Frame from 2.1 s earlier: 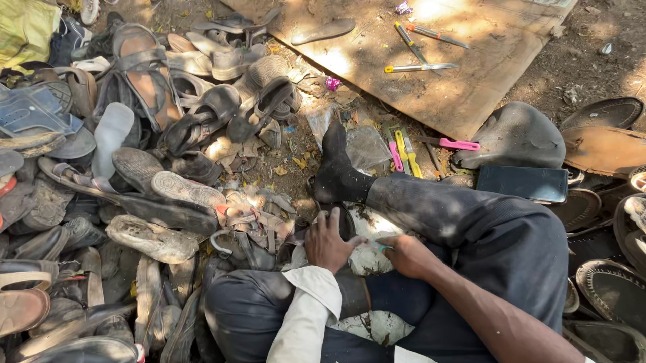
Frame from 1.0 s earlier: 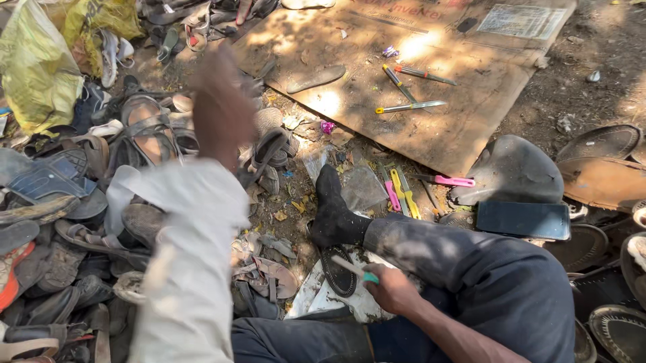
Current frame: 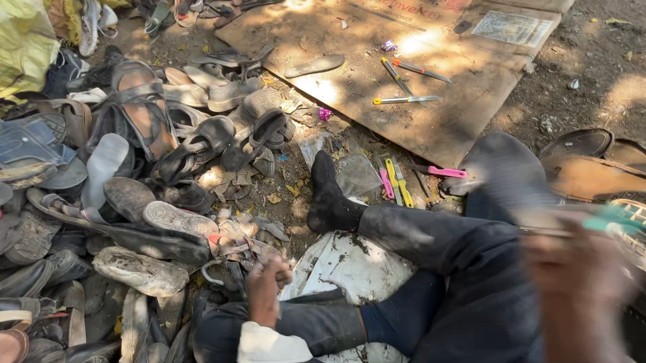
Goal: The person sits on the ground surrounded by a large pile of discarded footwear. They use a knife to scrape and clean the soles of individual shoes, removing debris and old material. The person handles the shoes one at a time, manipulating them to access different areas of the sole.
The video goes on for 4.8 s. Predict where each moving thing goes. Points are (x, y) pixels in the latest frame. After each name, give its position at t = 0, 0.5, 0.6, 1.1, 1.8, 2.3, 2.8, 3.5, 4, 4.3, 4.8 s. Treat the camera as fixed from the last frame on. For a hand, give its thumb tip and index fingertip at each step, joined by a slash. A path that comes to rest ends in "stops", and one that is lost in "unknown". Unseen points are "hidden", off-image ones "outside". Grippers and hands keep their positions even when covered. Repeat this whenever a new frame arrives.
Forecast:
teal-handled knife: (585, 219) (379, 234) (337, 236) (329, 239) (373, 163) (371, 174) stops
yellow-handled knife: (394, 182) (394, 182) (394, 182) (394, 182) (394, 182) (394, 182) (401, 185) (330, 266) (330, 271) (325, 278) (331, 280)
left hand: (277, 260)/(281, 263) (294, 256)/(286, 243) (309, 252)/(291, 234) (330, 253)/(312, 235) (318, 243)/(324, 250) (323, 241)/(320, 249) (325, 244)/(322, 247) (317, 248)/(322, 243) (316, 254)/(322, 248) (267, 230)/(280, 235) (269, 131)/(249, 115)
right hand: (479, 209)/(475, 209) (374, 249)/(372, 252) (333, 253)/(338, 261) (317, 262)/(321, 260) (375, 175)/(382, 185) (389, 172)/(381, 169) (419, 186)/(413, 179) (340, 277)/(332, 279) (340, 279)/(333, 285) (332, 289)/(328, 295) (338, 295)/(340, 298)

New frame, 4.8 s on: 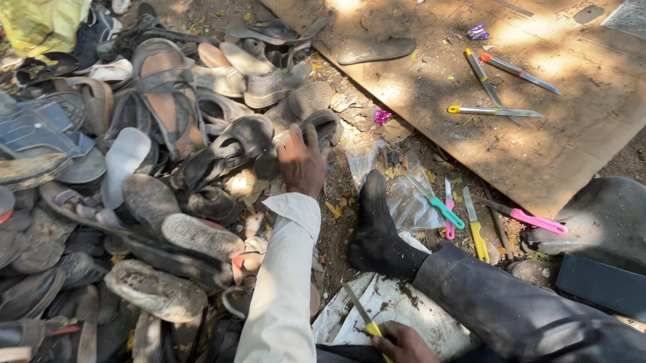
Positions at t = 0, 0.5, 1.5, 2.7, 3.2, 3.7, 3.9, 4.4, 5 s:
yellow-handled knife: (370, 325) (414, 306) outside outside outside outside outside outside outside
black strapped sandal: (301, 141) (298, 243) (340, 275) (354, 283) (353, 277) (346, 278) (344, 282) (343, 283) (350, 296)
left hand: (323, 147)/(304, 128) (294, 256)/(305, 247) (343, 310)/(335, 278) (356, 301)/(345, 271) (360, 301)/(340, 270) (352, 297)/(331, 270) (351, 298)/(330, 271) (352, 299)/(330, 273) (352, 321)/(348, 318)
right hand: (375, 339)/(376, 340) (393, 294)/(387, 296) (403, 318)/(402, 322) (371, 308)/(374, 302) (380, 317)/(383, 316) (369, 316)/(372, 319) (367, 321)/(371, 327) (357, 335)/(359, 338) (368, 354)/outside

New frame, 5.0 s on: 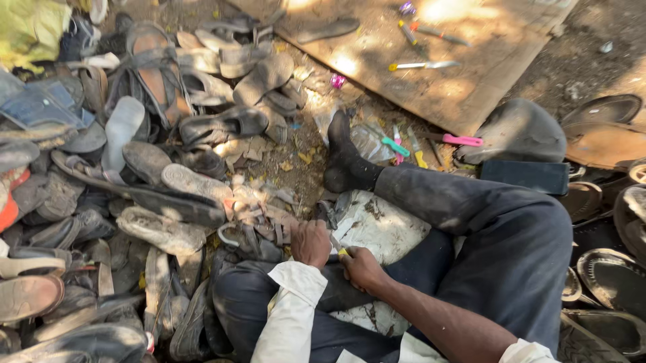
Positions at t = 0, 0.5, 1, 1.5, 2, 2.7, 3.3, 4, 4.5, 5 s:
yellow-handled knife: (340, 250) (365, 221) (365, 232) (360, 250) (362, 259) (356, 257) (351, 240) (345, 217) (336, 228) (333, 249)
black strapped sandal: (323, 219) (351, 203) (350, 201) (353, 206) (358, 209) (353, 201) (354, 206) (333, 198) (326, 202) (313, 203)
left hand: (324, 229)/(321, 229) (359, 209)/(353, 214) (357, 207)/(353, 217) (343, 198)/(349, 200) (355, 218)/(357, 212) (366, 217)/(354, 217) (356, 213)/(349, 208) (337, 201)/(330, 201) (329, 201)/(324, 204) (310, 204)/(305, 203)
right hand: (341, 255)/(341, 265) (364, 227)/(370, 229) (369, 247)/(372, 244) (361, 255)/(363, 257) (356, 261)/(357, 270) (352, 251)/(349, 264) (346, 238)/(344, 249) (342, 216)/(349, 227) (336, 233)/(339, 247) (330, 256)/(336, 260)

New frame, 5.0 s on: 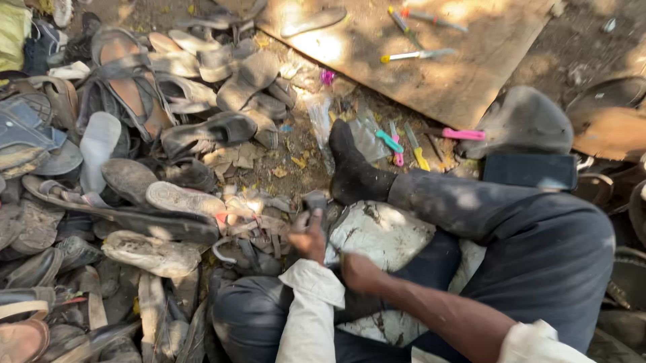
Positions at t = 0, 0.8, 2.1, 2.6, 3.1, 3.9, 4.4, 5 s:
yellow-handled knife: (340, 256) (355, 228) (366, 243) (347, 257) (355, 260) (365, 250) (363, 245) (367, 226)
black strapped sandal: (317, 212) (334, 215) (335, 233) (329, 229) (325, 249) (320, 215) (327, 229) (327, 239)
left hand: (314, 213)/(308, 212) (350, 227)/(343, 227) (324, 237)/(314, 242) (314, 245)/(310, 247) (315, 271)/(310, 275) (326, 224)/(317, 228) (311, 243)/(308, 240) (269, 92)/(215, 71)
right hand: (338, 264)/(344, 267) (352, 228)/(359, 234) (368, 254)/(367, 238) (351, 260)/(346, 253) (361, 269)/(354, 264) (370, 254)/(361, 241) (369, 248)/(362, 235) (361, 238)/(370, 231)

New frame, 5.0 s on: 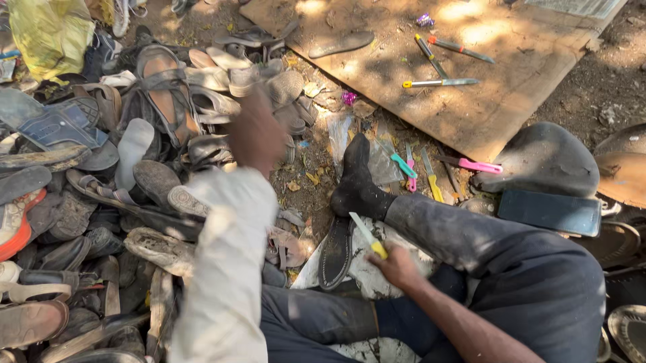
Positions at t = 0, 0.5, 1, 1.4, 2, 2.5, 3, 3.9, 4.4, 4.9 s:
yellow-handled knife: (374, 244) (380, 241) (403, 241) (424, 241) (412, 251) (416, 255) (392, 263) (356, 251) (372, 243) (358, 232)
black strapped sandal: (335, 252) (357, 252) hidden hidden hidden hidden hidden hidden hidden hidden
dirty beige shoe: (161, 251) (161, 251) (161, 251) (171, 248) (308, 250) (327, 225) (325, 231) (325, 229) (324, 223) (326, 220)
left hand: (291, 113)/(247, 93) (299, 249)/(295, 246) (218, 226)/(214, 225) (176, 252)/(167, 240) (296, 247)/(299, 243) (345, 244)/(333, 220) (334, 233)/(334, 228) (336, 228)/(334, 224) (342, 240)/(338, 225) (335, 237)/(333, 228)
right hand: (367, 255)/(377, 250) (366, 260)/(372, 263) (440, 208)/(433, 212) (417, 245)/(413, 257) (409, 254)/(410, 270) (413, 257)/(412, 273) (392, 268)/(401, 281) (357, 255)/(359, 257) (373, 247)/(376, 241) (361, 236)/(364, 243)

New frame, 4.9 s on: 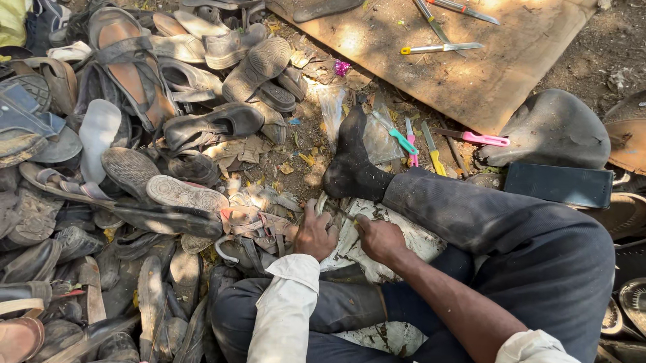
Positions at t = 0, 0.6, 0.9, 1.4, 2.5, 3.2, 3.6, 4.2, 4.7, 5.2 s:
yellow-handled knife: (355, 220) (354, 224) (361, 239) (358, 237) (356, 280) (351, 265) (360, 263) (424, 288) (385, 247) (371, 267)
dirty beige shoe: (325, 214) (324, 217) (324, 215) (326, 218) (331, 228) (334, 226) (341, 225) (372, 223) stops
left hand: (332, 228)/(329, 218) (330, 227)/(326, 225) (330, 229)/(326, 226) (331, 229)/(327, 226) (341, 229)/(329, 227) (347, 225)/(334, 227) (350, 220)/(342, 225) (370, 228)/(368, 216) (376, 224)/(369, 220) (375, 216)/(367, 212)
right hand: (359, 224)/(362, 230) (357, 226)/(357, 231) (364, 241)/(363, 242) (359, 240)/(358, 240) (354, 280)/(356, 279) (352, 268)/(355, 273) (361, 278)/(365, 270) (422, 300)/(423, 292) (385, 260)/(391, 260) (369, 266)/(373, 271)

